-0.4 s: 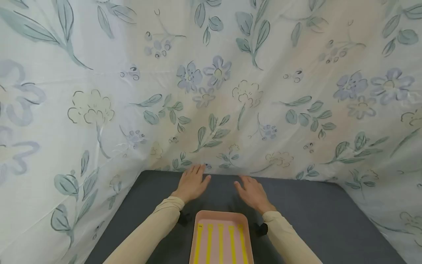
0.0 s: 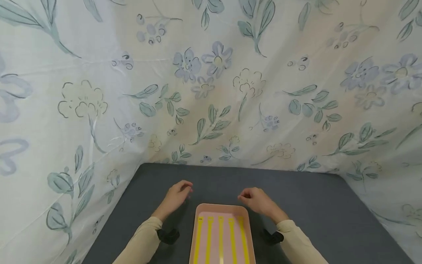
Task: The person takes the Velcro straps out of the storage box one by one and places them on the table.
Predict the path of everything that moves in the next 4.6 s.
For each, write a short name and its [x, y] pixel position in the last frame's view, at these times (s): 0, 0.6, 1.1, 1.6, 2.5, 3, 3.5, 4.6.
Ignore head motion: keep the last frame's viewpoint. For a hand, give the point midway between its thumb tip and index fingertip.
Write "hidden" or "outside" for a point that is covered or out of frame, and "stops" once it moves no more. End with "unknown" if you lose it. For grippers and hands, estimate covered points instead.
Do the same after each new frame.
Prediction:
yellow Velcro strap: [221, 243] [221, 243] [220, 241] [217, 240] [218, 235] [220, 235] [220, 229] [241, 208]
left hand: [193, 187] [191, 206] [186, 208] stops
right hand: [240, 201] [222, 217] [219, 221] [221, 220] [218, 212] [221, 211] [222, 202] [245, 184]

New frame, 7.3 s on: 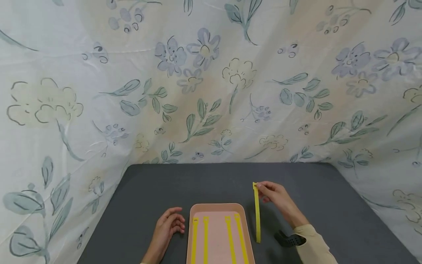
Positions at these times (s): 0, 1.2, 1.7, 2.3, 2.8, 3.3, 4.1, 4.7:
yellow Velcro strap: [258, 213] [253, 216] stops
right hand: [258, 187] [252, 189] [251, 191] [249, 194] [250, 194] [249, 195] [254, 183] [242, 173]

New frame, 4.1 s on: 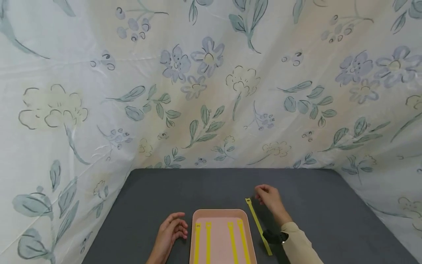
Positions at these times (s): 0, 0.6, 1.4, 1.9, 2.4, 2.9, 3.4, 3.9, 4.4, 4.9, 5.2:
yellow Velcro strap: [208, 248] [208, 248] [208, 248] [208, 248] [207, 247] [210, 248] [213, 249] [217, 249] [216, 248] [215, 243] [215, 243]
right hand: [257, 189] [245, 178] [215, 221] [213, 236] [210, 249] [214, 245] [213, 246] [216, 246] [216, 246] [216, 240] [215, 239]

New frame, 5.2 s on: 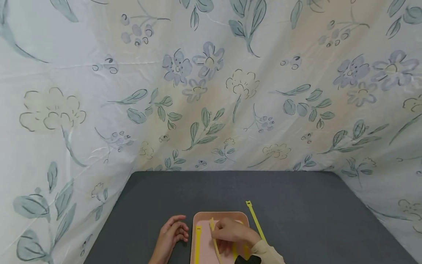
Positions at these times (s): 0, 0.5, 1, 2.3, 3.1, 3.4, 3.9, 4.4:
yellow Velcro strap: [216, 245] [217, 243] [217, 236] [234, 208] [254, 200] [263, 200] [275, 202] [277, 209]
right hand: [216, 241] [218, 239] [218, 229] [236, 192] [256, 184] [264, 183] [272, 185] [275, 191]

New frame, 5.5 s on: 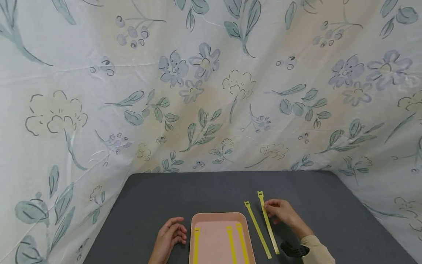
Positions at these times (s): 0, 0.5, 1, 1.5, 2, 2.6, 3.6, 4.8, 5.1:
right hand: [266, 207] [265, 209] [263, 211] [265, 211] [267, 214] [264, 203] [238, 208] [231, 245] [233, 246]

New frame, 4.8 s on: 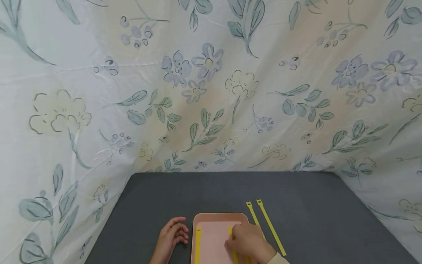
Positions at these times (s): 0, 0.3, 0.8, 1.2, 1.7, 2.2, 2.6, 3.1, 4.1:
yellow Velcro strap: [235, 251] [235, 251] [234, 251] [235, 251] [237, 255] [237, 252] [234, 251] [217, 241] [228, 224]
right hand: [233, 246] [235, 247] [237, 246] [237, 245] [238, 245] [240, 244] [237, 244] [222, 235] [230, 214]

